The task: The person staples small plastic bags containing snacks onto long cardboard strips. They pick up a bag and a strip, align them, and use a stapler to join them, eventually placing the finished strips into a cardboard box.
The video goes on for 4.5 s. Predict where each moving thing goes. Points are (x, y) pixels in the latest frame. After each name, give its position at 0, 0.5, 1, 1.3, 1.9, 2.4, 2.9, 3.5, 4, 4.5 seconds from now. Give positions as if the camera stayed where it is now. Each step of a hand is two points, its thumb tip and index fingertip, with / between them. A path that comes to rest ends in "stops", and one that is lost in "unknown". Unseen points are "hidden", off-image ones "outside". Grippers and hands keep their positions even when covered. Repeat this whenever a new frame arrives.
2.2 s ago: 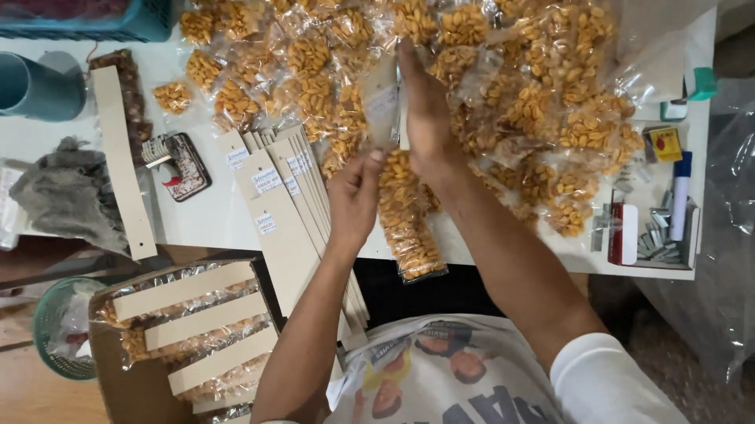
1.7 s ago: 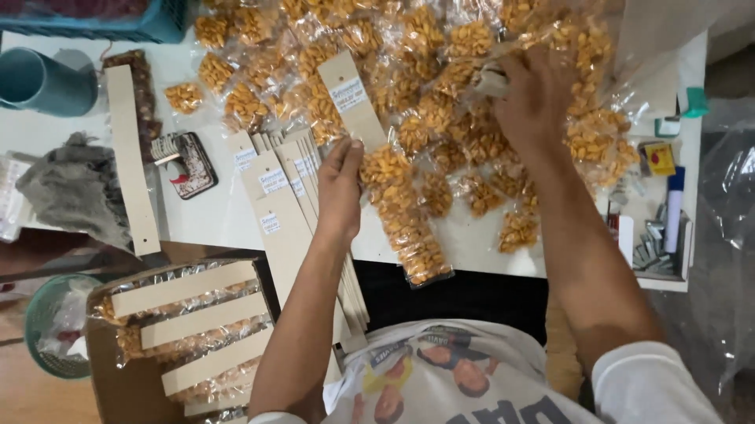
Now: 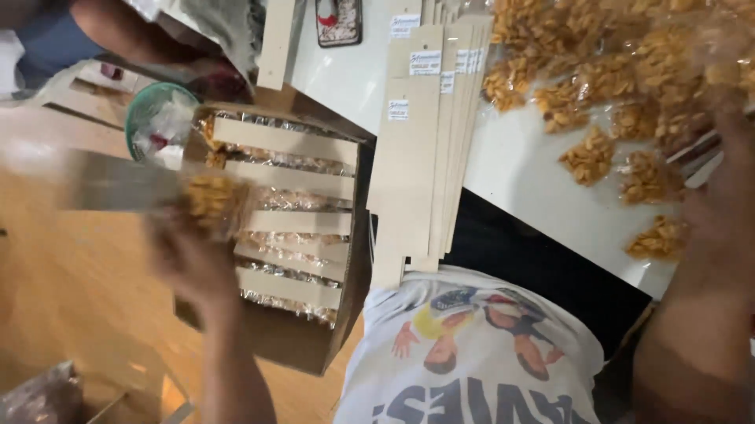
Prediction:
beige stapler: hidden outside outside outside outside (642, 221) (721, 197) (713, 147) outside (738, 74)
long labeled cardboard strip: (427, 147) (427, 147) (427, 147) (427, 147) (433, 144) (434, 144) outside outside outside (691, 51)
small clear bag of orange snacks: hidden hidden hidden hidden hidden hidden (564, 227) (595, 170) (608, 147) (595, 146)
left hand: (177, 213)/(187, 209) (325, 235)/(322, 215) (442, 241)/(428, 197) (446, 231)/(439, 194) (431, 230)/(400, 194) (402, 215)/(396, 211) (516, 145)/(525, 138) (606, 131)/(620, 121) (611, 119)/(609, 117) (581, 152)/(581, 117)
right hand: (719, 100)/(689, 134) outside outside outside outside (664, 211)/(679, 190) (668, 181)/(661, 181) (646, 137)/(659, 125) outside/(714, 54) (730, 50)/(642, 65)

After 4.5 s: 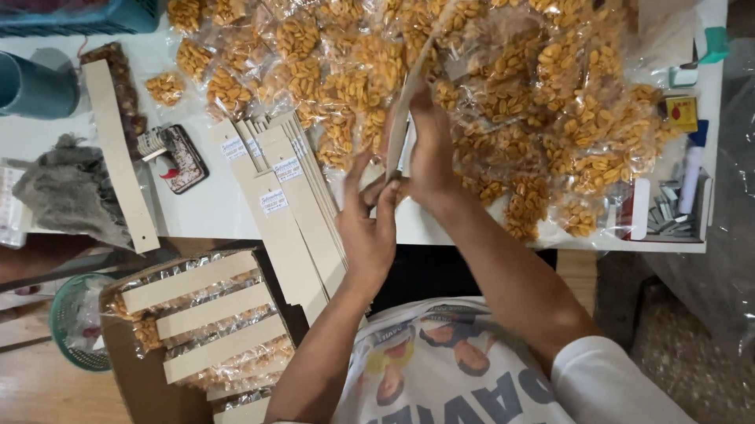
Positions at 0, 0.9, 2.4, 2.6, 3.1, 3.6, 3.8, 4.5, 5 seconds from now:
beige stapler: (424, 101) (398, 124) (394, 139) (396, 113) (405, 120) (413, 134) (415, 139) (387, 144) (373, 111)
long labeled cardboard strip: (413, 82) (325, 53) (341, 82) (326, 84) (335, 103) (295, 106) (287, 111) (322, 110) (337, 118)
small clear bag of orange snacks: (386, 182) (383, 181) (383, 196) (377, 190) (383, 206) (373, 201) (371, 204) (379, 219) (381, 218)
small clear bag of orange snacks: hidden hidden hidden hidden hidden (374, 134) (380, 135) (362, 194) (377, 203)
left hand: (390, 185)/(372, 162) (363, 148)/(379, 145) (363, 167)/(379, 174) (359, 172)/(377, 182) (359, 193)/(370, 193) (336, 181)/(342, 170) (333, 186)/(340, 175) (322, 179)/(351, 171) (363, 193)/(365, 191)
right hand: (410, 89)/(382, 111) (383, 143)/(385, 123) (381, 158)/(386, 137) (368, 125)/(376, 122) (399, 133)/(377, 120) (416, 138)/(392, 118) (432, 139)/(407, 126) (382, 170)/(383, 153) (356, 103)/(346, 131)

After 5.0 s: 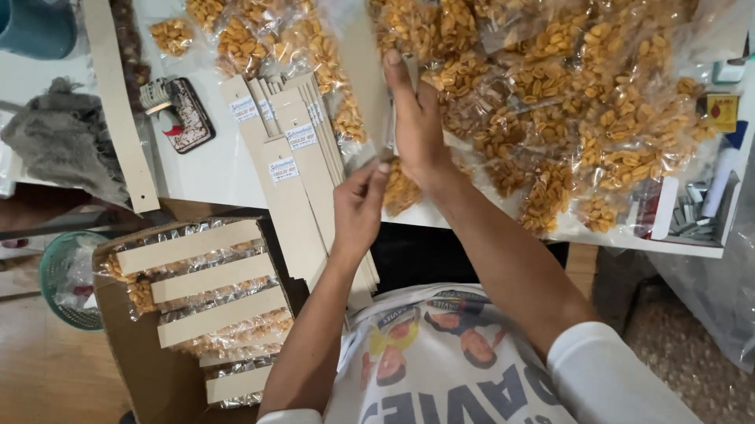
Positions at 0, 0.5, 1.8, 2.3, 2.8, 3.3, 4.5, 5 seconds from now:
beige stapler: (407, 77) (450, 125) (464, 79) (442, 94) (425, 37) (471, 59) hidden (511, 39)
long labeled cardboard strip: (363, 82) (329, 86) (399, 78) (369, 71) (375, 77) (363, 69) (414, 87) (363, 80)
small clear bag of orange snacks: (401, 196) (401, 201) (417, 196) (416, 202) (418, 204) (421, 206) (428, 208) (429, 210)
small clear bag of orange snacks: (399, 179) (385, 173) (415, 179) (409, 182) (415, 186) (414, 188) hidden (421, 192)
small clear bag of orange snacks: hidden (428, 144) (411, 160) (399, 160) (412, 169) (407, 169) hidden (410, 176)
small clear bag of orange snacks: hidden hidden hidden (440, 120) (406, 144) (401, 144) hidden (399, 161)
left hand: (383, 167)/(385, 165) (353, 139)/(354, 137) (390, 148)/(404, 139) (362, 121)/(383, 135) (381, 135)/(395, 142) (386, 138)/(394, 141) (407, 132)/(415, 119) (361, 114)/(356, 101)
right hand: (390, 66)/(374, 97) (447, 125)/(453, 97) (446, 91)/(435, 71) (429, 119)/(425, 97) (407, 29)/(391, 69) (476, 60)/(469, 28) (437, 14)/(404, 34) (457, 71)/(458, 64)

